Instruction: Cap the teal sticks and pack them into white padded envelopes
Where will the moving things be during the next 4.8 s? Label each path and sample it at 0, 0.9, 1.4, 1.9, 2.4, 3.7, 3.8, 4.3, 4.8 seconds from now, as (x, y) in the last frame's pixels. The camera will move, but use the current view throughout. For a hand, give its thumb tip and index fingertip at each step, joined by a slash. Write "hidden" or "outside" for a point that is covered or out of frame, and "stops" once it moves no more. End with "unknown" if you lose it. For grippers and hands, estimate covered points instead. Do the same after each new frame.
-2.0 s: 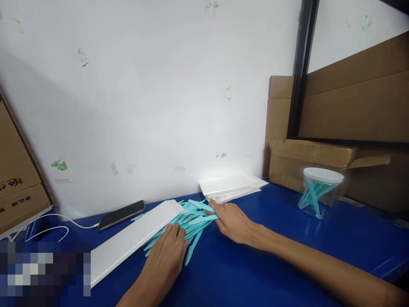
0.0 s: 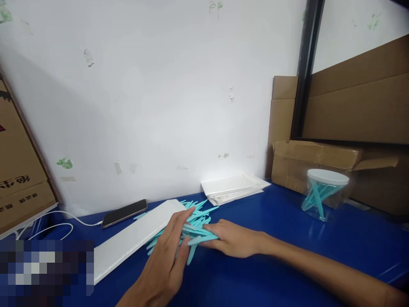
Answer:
white padded envelope: (135, 237) (135, 237) (135, 237) (135, 237) (135, 237) (131, 239) (132, 239) (150, 218) (169, 230)
bunch of teal sticks: (199, 233) (204, 245) (206, 254) (205, 255) (218, 221) (216, 211) (216, 212) (215, 207) (215, 214)
left hand: (189, 237)/(193, 209) (200, 247)/(204, 236) (198, 246)/(195, 258) (197, 244)/(194, 256) (170, 236)/(186, 229) (167, 224)/(159, 204) (168, 224)/(159, 203) (161, 214)/(163, 199) (177, 230)/(181, 213)
right hand: (202, 247)/(201, 247) (206, 254)/(201, 242) (199, 266)/(205, 257) (198, 268)/(204, 258) (201, 228)/(213, 233) (206, 211)/(216, 226) (205, 213)/(215, 228) (212, 209)/(216, 216) (219, 216)/(218, 220)

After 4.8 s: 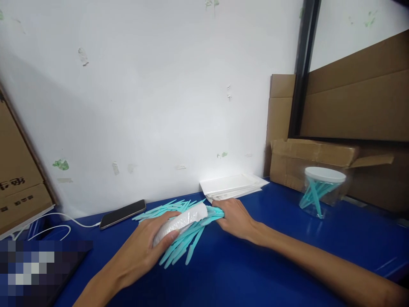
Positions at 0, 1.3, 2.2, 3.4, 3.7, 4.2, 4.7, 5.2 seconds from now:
white padded envelope: (167, 230) (174, 249) (165, 252) (169, 251) (165, 248) (162, 239) (159, 237) (158, 232)
teal stick: hidden hidden hidden hidden hidden (210, 209) (227, 213) (208, 201)
left hand: (176, 229)/(180, 213) (191, 259)/(192, 215) (198, 247)/(197, 216) (197, 244)/(195, 214) (196, 239)/(191, 210) (186, 229)/(181, 205) (180, 223)/(175, 203) (174, 222)/(167, 200)
right hand: (218, 215)/(217, 218) (215, 233)/(218, 234) (215, 233)/(212, 230) (220, 221)/(198, 195) (214, 223)/(205, 190) (214, 211)/(202, 199) (213, 199)/(212, 199) (212, 203)/(214, 219)

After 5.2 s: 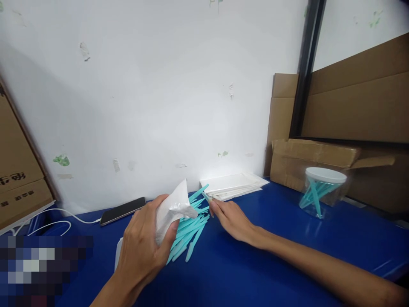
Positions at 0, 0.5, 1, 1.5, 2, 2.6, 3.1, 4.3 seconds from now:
white padded envelope: (158, 229) (159, 232) (166, 244) (156, 236) (115, 214) (196, 250) (196, 254) (187, 271)
teal stick: (208, 199) (211, 194) (217, 213) hidden hidden hidden hidden hidden
left hand: (174, 219)/(168, 198) (180, 222)/(175, 201) (193, 235)/(191, 212) (183, 225)/(180, 203) (109, 186)/(128, 181) (183, 197)/(207, 202) (194, 207)/(197, 206) (184, 216)/(181, 210)
right hand: (212, 202)/(213, 217) (224, 190)/(209, 183) (218, 208)/(202, 193) (221, 202)/(209, 182) (215, 208)/(204, 198) (221, 198)/(210, 198) (209, 204)/(216, 213) (214, 207)/(207, 208)

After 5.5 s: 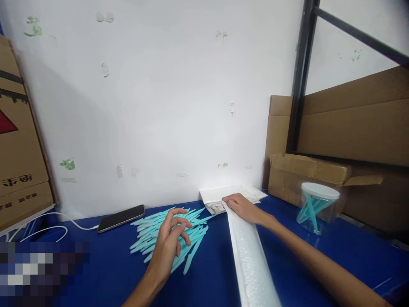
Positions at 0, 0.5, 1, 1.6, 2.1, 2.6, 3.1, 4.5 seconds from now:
white padded envelope: (251, 260) (267, 268) (270, 272) stops
bunch of teal sticks: hidden hidden hidden hidden (202, 249) (203, 248) (202, 244) (196, 224)
left hand: (186, 218)/(186, 213) (187, 222)/(186, 213) (191, 233)/(194, 233) (193, 246)/(189, 242) (187, 255)/(189, 249) (201, 252)/(198, 250) (204, 248)/(203, 245) (184, 217)/(190, 210)
right hand: (227, 202)/(234, 209) (231, 221)/(226, 222) (230, 206)/(222, 195) (218, 217)/(209, 218) (208, 274)/(197, 243) (203, 267)/(204, 249) (206, 249)/(211, 249) (207, 224)/(218, 236)

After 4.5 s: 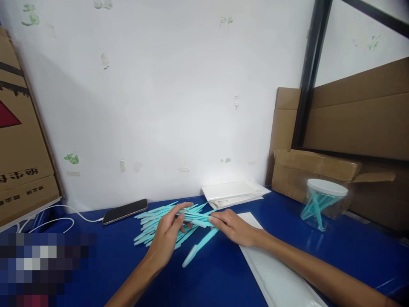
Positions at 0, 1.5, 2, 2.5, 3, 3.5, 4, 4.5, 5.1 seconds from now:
bunch of teal sticks: (198, 218) (198, 213) (203, 208) (209, 197) (208, 198) (207, 197) (207, 198) (209, 198) (215, 186)
left hand: (186, 211)/(192, 204) (191, 209)/(179, 197) (198, 216)/(197, 225) (182, 226)/(186, 231) (178, 232)/(181, 230) (180, 230)/(182, 234) (186, 234)/(183, 238) (180, 241)/(182, 236) (179, 216)/(183, 219)
right hand: (209, 219)/(220, 230) (210, 214)/(214, 225) (213, 208)/(217, 218) (217, 202)/(220, 210) (216, 202)/(218, 210) (216, 202)/(219, 211) (216, 202)/(219, 211) (217, 201)/(220, 212) (223, 194)/(225, 206)

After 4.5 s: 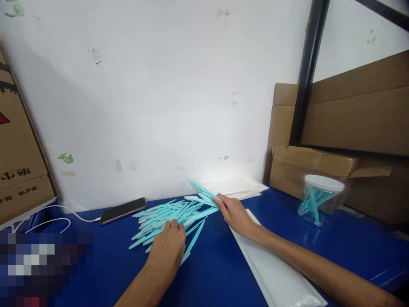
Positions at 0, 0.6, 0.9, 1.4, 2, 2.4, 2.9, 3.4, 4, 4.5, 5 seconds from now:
bunch of teal sticks: (206, 195) (212, 184) (208, 188) (198, 203) (200, 200) (200, 200) (202, 198) (200, 200) (195, 212) (206, 194) (202, 197)
few teal sticks: hidden (181, 202) (183, 209) (175, 208) (170, 208) (175, 222) (178, 225) (175, 222) (168, 215) (164, 215) (182, 244)
teal stick: (193, 241) (193, 241) (193, 241) (193, 241) (193, 241) (193, 241) (193, 241) (193, 241) (193, 241) (193, 241) (197, 250)
left hand: (178, 238)/(180, 234) (176, 214)/(180, 217) (199, 211)/(198, 213) (189, 205)/(184, 218) (176, 201)/(175, 217) (182, 202)/(179, 220) (185, 205)/(186, 219) (185, 204)/(183, 206) (182, 202)/(181, 203) (167, 200)/(173, 208) (197, 211)/(198, 220)
right hand: (214, 199)/(218, 209) (220, 191)/(223, 203) (217, 196)/(221, 208) (209, 210)/(209, 220) (210, 207)/(213, 220) (210, 208)/(212, 219) (211, 206)/(212, 219) (209, 207)/(209, 220) (207, 214)/(207, 235) (214, 197)/(219, 213) (212, 203)/(216, 220)

